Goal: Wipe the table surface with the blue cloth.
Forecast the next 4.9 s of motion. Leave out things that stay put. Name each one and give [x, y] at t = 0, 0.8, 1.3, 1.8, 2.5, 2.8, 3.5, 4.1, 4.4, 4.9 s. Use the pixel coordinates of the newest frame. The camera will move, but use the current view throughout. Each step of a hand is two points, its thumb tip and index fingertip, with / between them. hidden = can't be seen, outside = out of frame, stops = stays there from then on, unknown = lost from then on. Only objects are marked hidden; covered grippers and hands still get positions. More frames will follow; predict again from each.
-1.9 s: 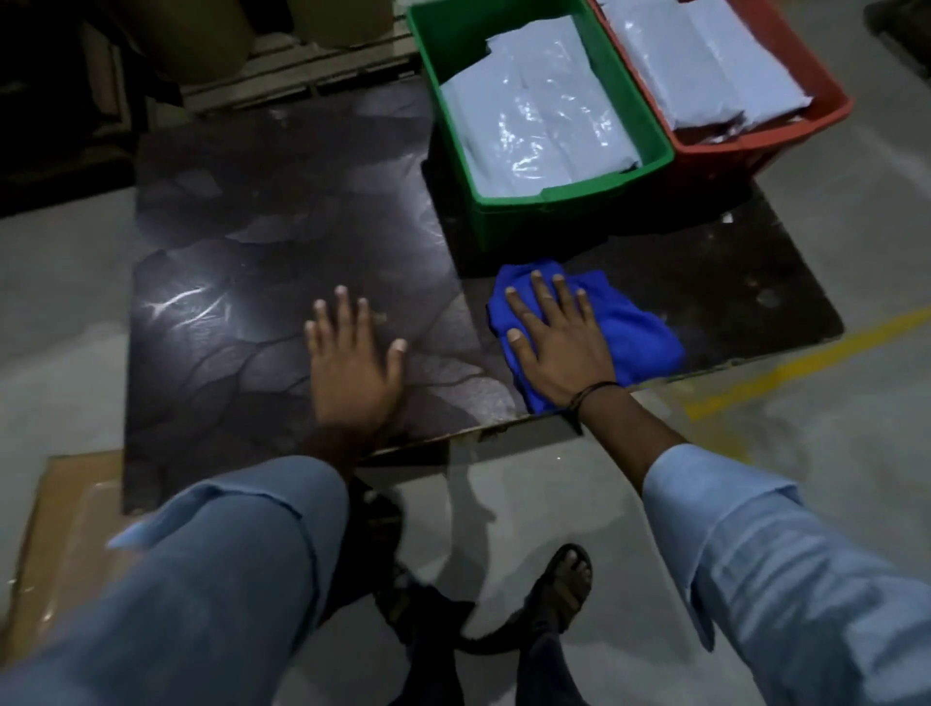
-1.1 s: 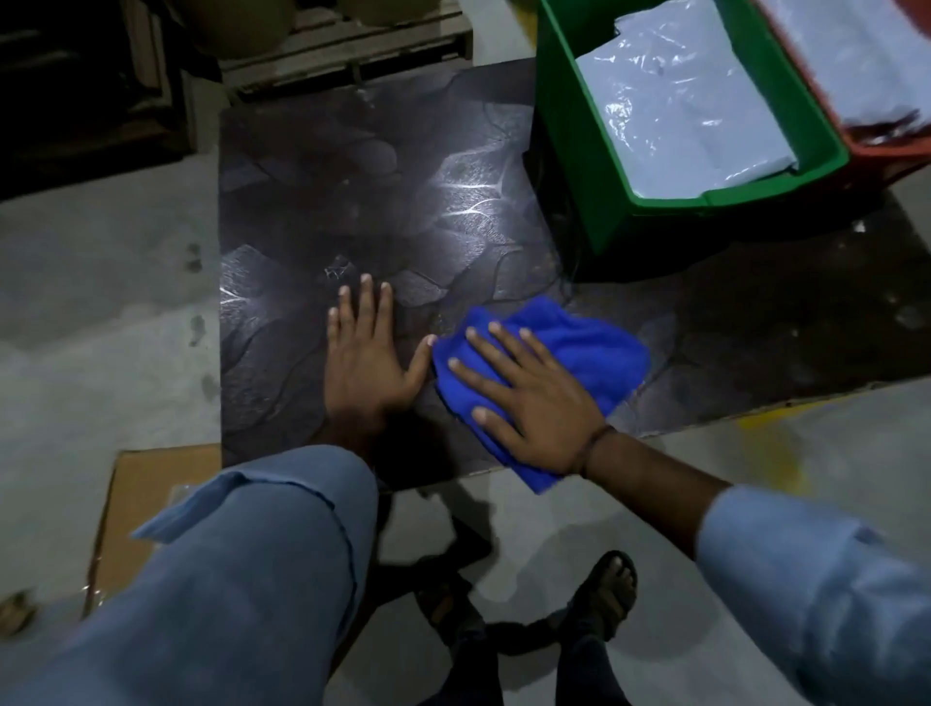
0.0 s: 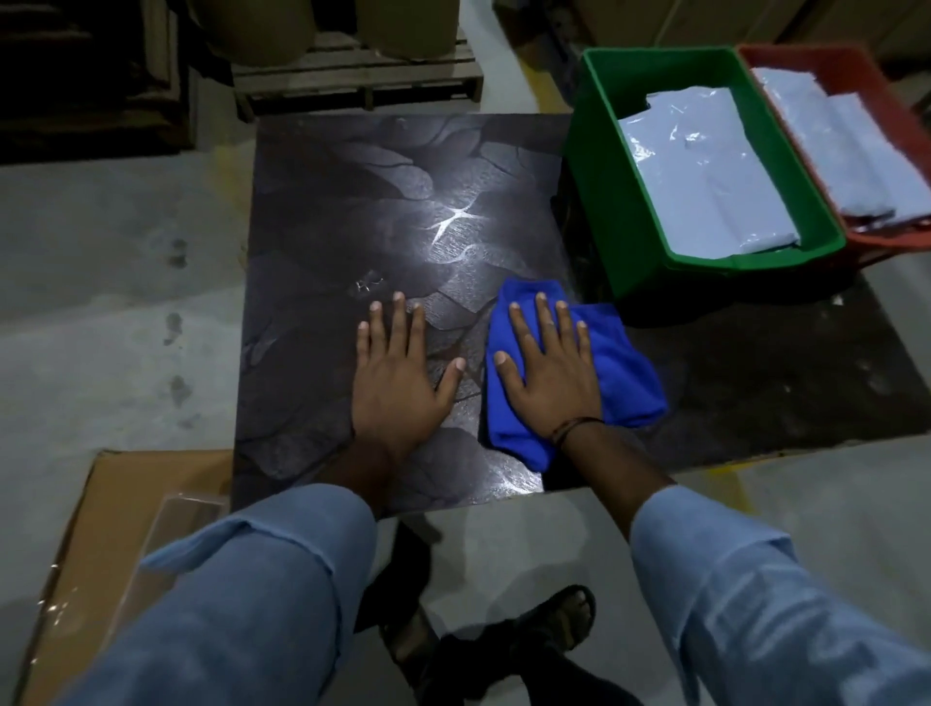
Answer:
blue cloth: [567, 371] [525, 232] [499, 156] [546, 317] [538, 329] [501, 195] [491, 231] [478, 398] [449, 295] [397, 168]
left hand: [453, 359]/[409, 307] [440, 266]/[392, 219] [441, 267]/[394, 218] [430, 266]/[397, 226] [430, 263]/[394, 223] [427, 267]/[392, 224] [411, 267]/[394, 233] [331, 301]/[307, 263] stops
right hand: [504, 355]/[521, 308] [475, 218]/[495, 188] [450, 144]/[469, 118] [485, 309]/[498, 265] [478, 311]/[494, 269] [449, 188]/[463, 157] [432, 237]/[443, 201] [411, 387]/[427, 335] [387, 290]/[405, 249] [337, 162]/[354, 132]

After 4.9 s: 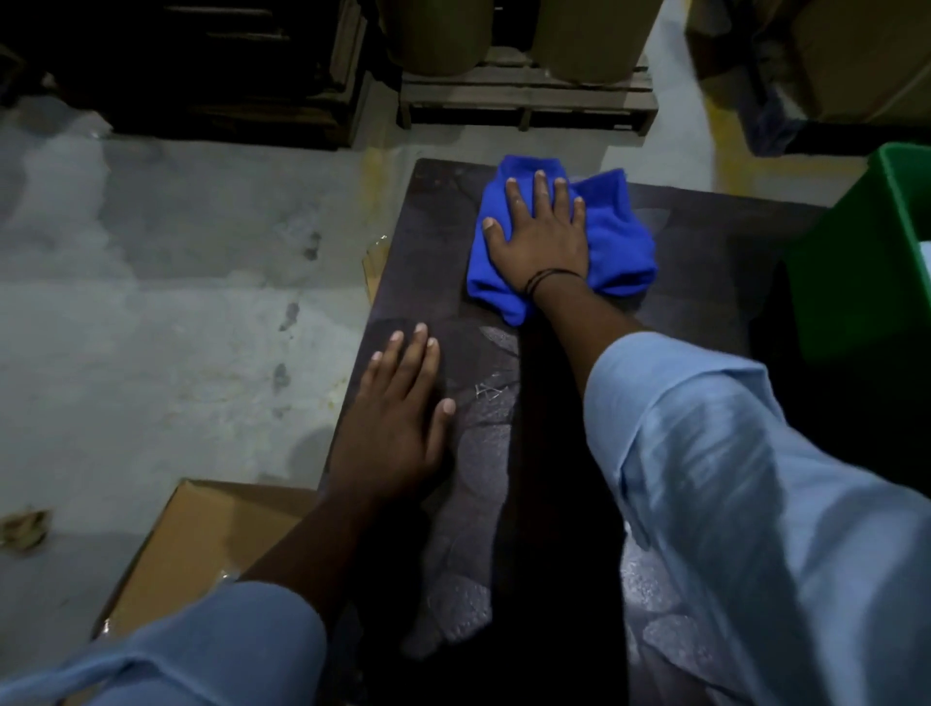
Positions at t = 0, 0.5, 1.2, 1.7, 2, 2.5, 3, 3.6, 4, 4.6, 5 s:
blue cloth: [559, 237] [564, 368] [561, 465] [545, 222] [528, 201] [471, 333] [422, 576] [341, 615] [367, 562] [343, 587] [146, 655]
left hand: [441, 399]/[428, 341] [432, 406]/[427, 350] [424, 405]/[418, 351] [421, 401]/[418, 341] [419, 403]/[416, 344] [383, 430]/[354, 366] [209, 680]/[202, 596] outside/[141, 678] outside/[45, 677] outside/[63, 702] outside
right hand: [492, 222]/[519, 186] [485, 362]/[512, 309] [479, 444]/[507, 383] [472, 218]/[489, 177] [452, 198]/[466, 158] [383, 359]/[385, 301] [286, 633]/[314, 521] [297, 668]/[354, 568] [374, 609]/[443, 519] outside/[297, 631] outside

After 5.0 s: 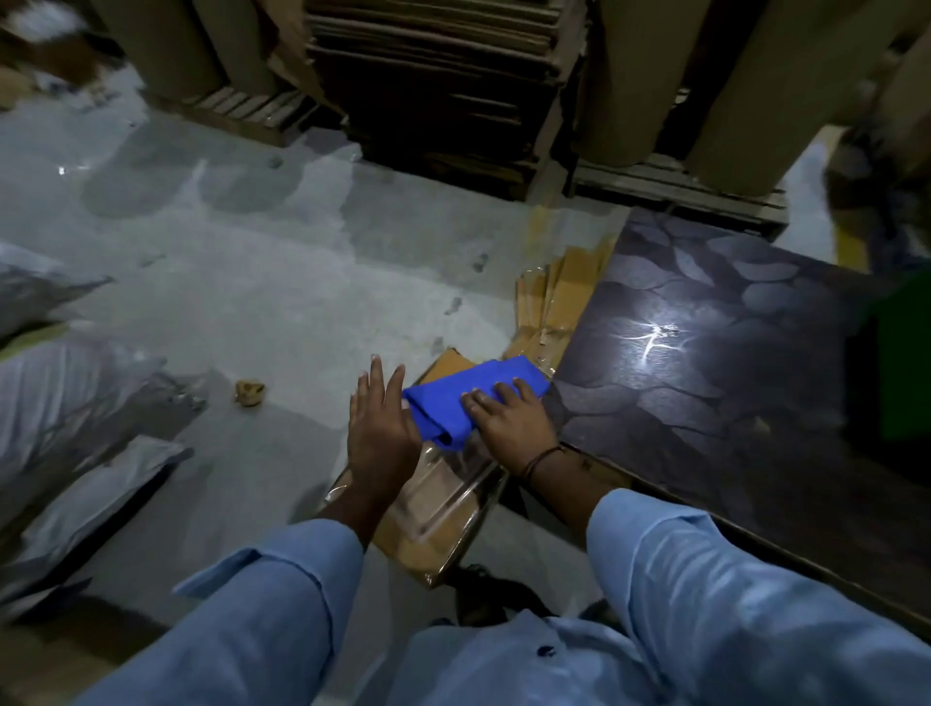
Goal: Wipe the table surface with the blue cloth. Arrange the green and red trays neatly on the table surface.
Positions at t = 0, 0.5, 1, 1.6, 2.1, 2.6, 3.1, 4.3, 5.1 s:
blue cloth: [473, 396] [457, 458] [477, 448] stops
green plastic tray: [905, 364] [905, 364] [905, 364] [905, 364] [905, 364] outside outside [711, 223] [702, 217]
left hand: [397, 408]/[395, 378] [403, 449]/[402, 410] [474, 401]/[468, 365] [692, 397]/[688, 359] outside outside outside [619, 273]/[652, 233] [609, 257]/[642, 224]
right hand: [488, 437]/[482, 417] [467, 485]/[472, 464] [512, 432]/[510, 399] [752, 422]/[767, 389] outside outside outside [716, 286]/[708, 265] [706, 279]/[698, 260]

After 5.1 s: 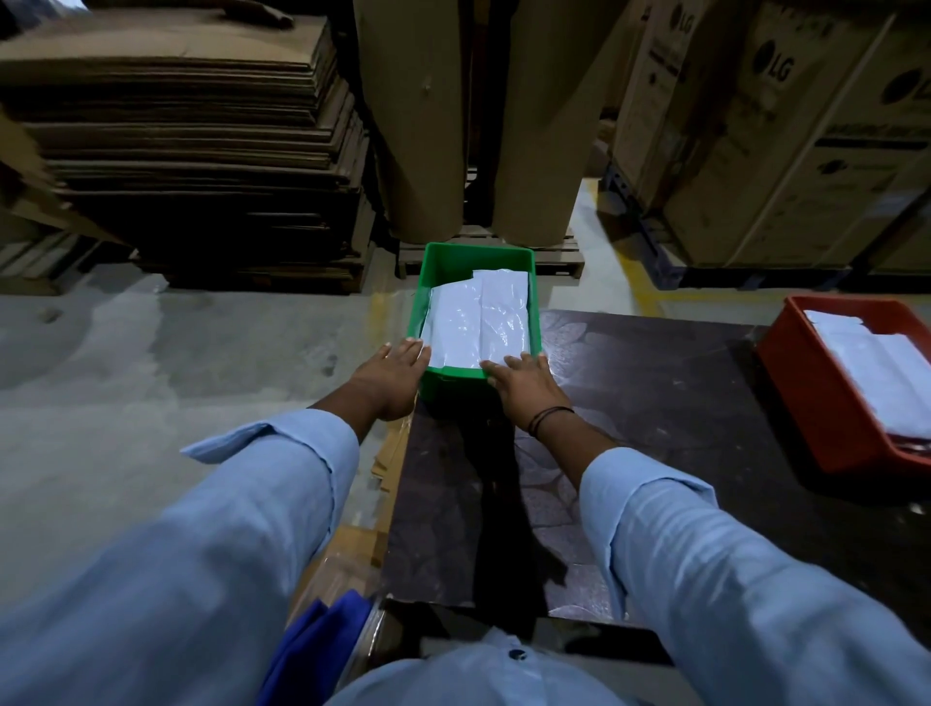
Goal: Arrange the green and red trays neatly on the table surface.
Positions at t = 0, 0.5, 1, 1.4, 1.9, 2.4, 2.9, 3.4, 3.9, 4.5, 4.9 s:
red plastic tray: [861, 386] [861, 386] [861, 386] [861, 386] [877, 387] [868, 382] [758, 357] [646, 337] [614, 327] [617, 318] [617, 318]
white plastic packet: [866, 371] [866, 371] [866, 371] [866, 371] [878, 376] [857, 371] [738, 339] [617, 326] [583, 313] stops
left hand: [400, 384]/[424, 342] [439, 396]/[437, 345] [507, 383]/[503, 341] [737, 431]/[730, 385] outside/[926, 439] [887, 476]/[881, 427] [730, 442]/[724, 397] [614, 422]/[610, 378] [568, 410]/[566, 366] [566, 407]/[563, 364] [569, 391]/[563, 356]
right hand: [495, 379]/[485, 360] [528, 395]/[515, 351] [584, 396]/[575, 353] [824, 436]/[824, 389] outside [918, 462]/[897, 437] [761, 427]/[740, 402] [643, 405]/[638, 386] [592, 359]/[598, 331] [567, 345]/[570, 308] [573, 319]/[581, 296]

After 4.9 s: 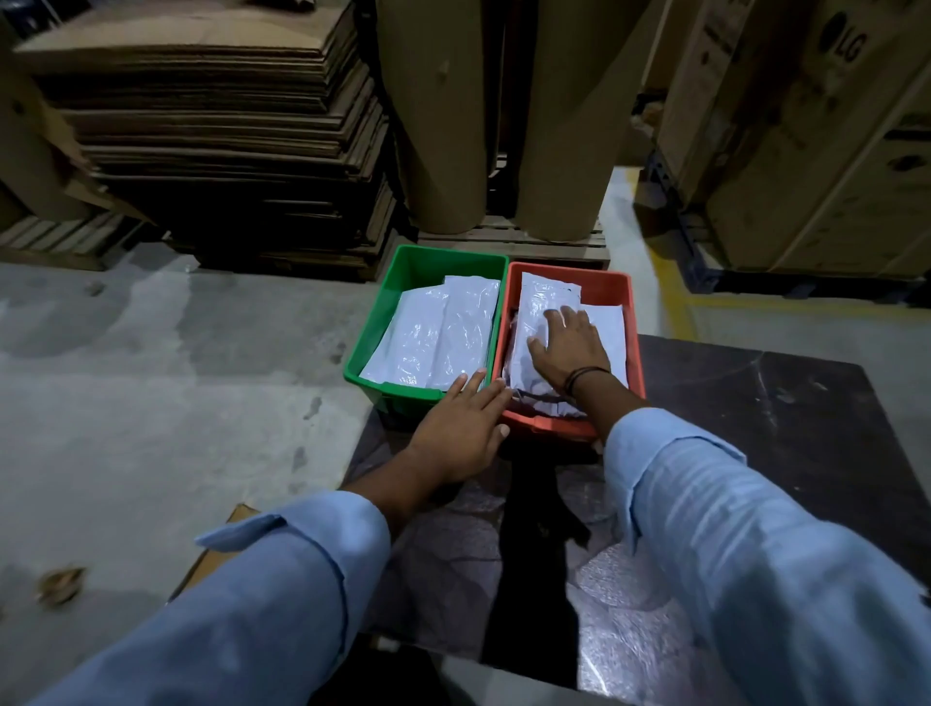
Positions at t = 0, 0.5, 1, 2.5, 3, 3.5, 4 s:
left hand: [506, 423]/[508, 382] [498, 413]/[502, 381] [501, 417]/[504, 381] [458, 425]/[470, 383] [454, 431]/[459, 383] [456, 434]/[459, 381] [463, 432]/[459, 374]
right hand: [533, 339]/[548, 313] [510, 358]/[515, 329] [516, 339]/[529, 314] [525, 398]/[534, 364] [534, 424]/[530, 389] [532, 416]/[530, 401] [533, 416]/[531, 402]

